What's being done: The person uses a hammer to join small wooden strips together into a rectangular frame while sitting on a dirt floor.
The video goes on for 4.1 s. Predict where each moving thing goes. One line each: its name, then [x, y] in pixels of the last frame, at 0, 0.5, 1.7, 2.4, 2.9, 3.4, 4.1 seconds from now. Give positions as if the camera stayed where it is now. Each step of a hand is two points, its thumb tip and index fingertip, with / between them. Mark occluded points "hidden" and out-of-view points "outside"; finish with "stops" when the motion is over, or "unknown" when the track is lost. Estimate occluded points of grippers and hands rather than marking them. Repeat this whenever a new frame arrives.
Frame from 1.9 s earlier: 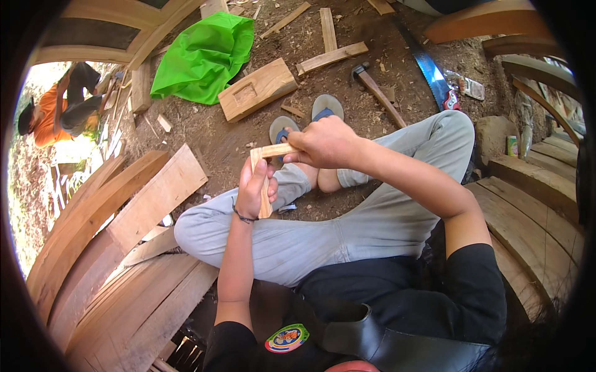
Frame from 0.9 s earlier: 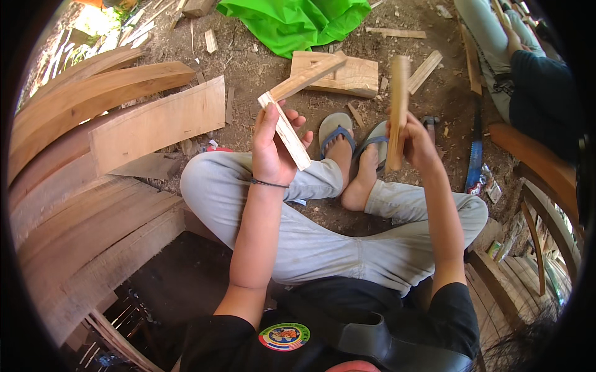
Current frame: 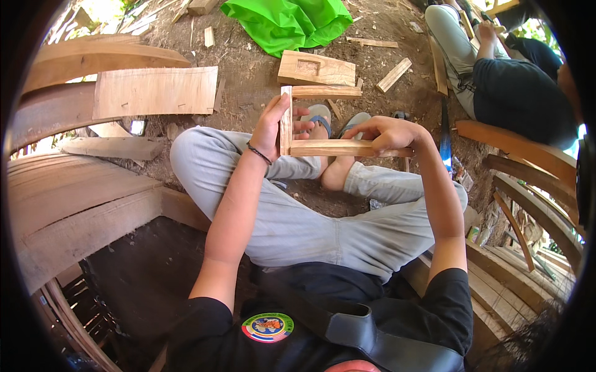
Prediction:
L-shaped joined wooden strips: [291, 94] [291, 98] [300, 96] [291, 95] [295, 99] [292, 97] [301, 105]
long wooden strip: [350, 148] [349, 150] [343, 152] [353, 150] [347, 149] [347, 148] [342, 158]
left hand: [283, 95]/[296, 98] [286, 99]/[296, 101] [293, 96]/[301, 101] [281, 95]/[295, 99] [285, 99]/[300, 103] [284, 99]/[295, 103] [302, 110]/[302, 110]
right hand: [376, 155]/[347, 141] [377, 152]/[346, 142] [371, 152]/[344, 109] [378, 156]/[357, 146] [372, 156]/[350, 145] [371, 154]/[349, 144] [363, 163]/[343, 136]

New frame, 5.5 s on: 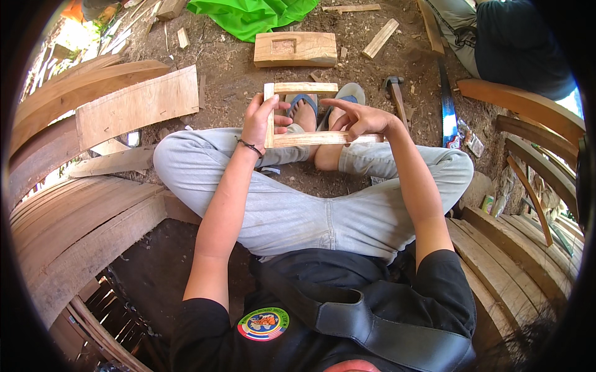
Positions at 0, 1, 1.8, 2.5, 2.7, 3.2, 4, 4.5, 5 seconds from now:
L-shaped joined wooden strips: [274, 89] [274, 94] [270, 83] [275, 83] [274, 82] [270, 83] [270, 53] [273, 40] [277, 41]
long wooden strip: [328, 138] [323, 137] [324, 134] [328, 132] [328, 132] [329, 132] [322, 92] [308, 59] [311, 59]
left hand: [274, 96]/[277, 94] [271, 96]/[274, 102] [261, 90]/[270, 93] [266, 90]/[274, 92] [266, 90]/[273, 89] [263, 92]/[270, 87] [261, 57]/[269, 59] [268, 38]/[269, 43] [273, 43]/[270, 48]
right hand: [352, 141]/[324, 103] [347, 141]/[320, 112] [348, 139]/[318, 105] [352, 137]/[320, 104] [353, 137]/[321, 105] [353, 138]/[321, 110] [343, 95]/[326, 89] [321, 60]/[311, 59] [321, 58]/[315, 54]

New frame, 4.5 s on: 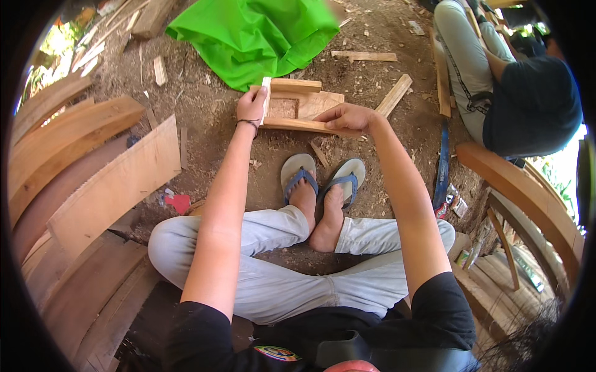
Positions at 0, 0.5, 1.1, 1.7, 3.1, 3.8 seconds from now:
long wooden strip: [312, 126] [314, 122] [323, 117] [323, 118] [323, 118] [339, 139]
left hand: [266, 88]/[266, 91] [271, 93]/[266, 96] [272, 96]/[265, 101] [273, 99]/[269, 103] [268, 118]/[267, 119] [267, 128]/[251, 125]
right hand: [328, 130]/[316, 124] [327, 123]/[320, 116] [332, 126]/[324, 112] [330, 125]/[324, 113] [333, 124]/[324, 114] [352, 155]/[349, 140]

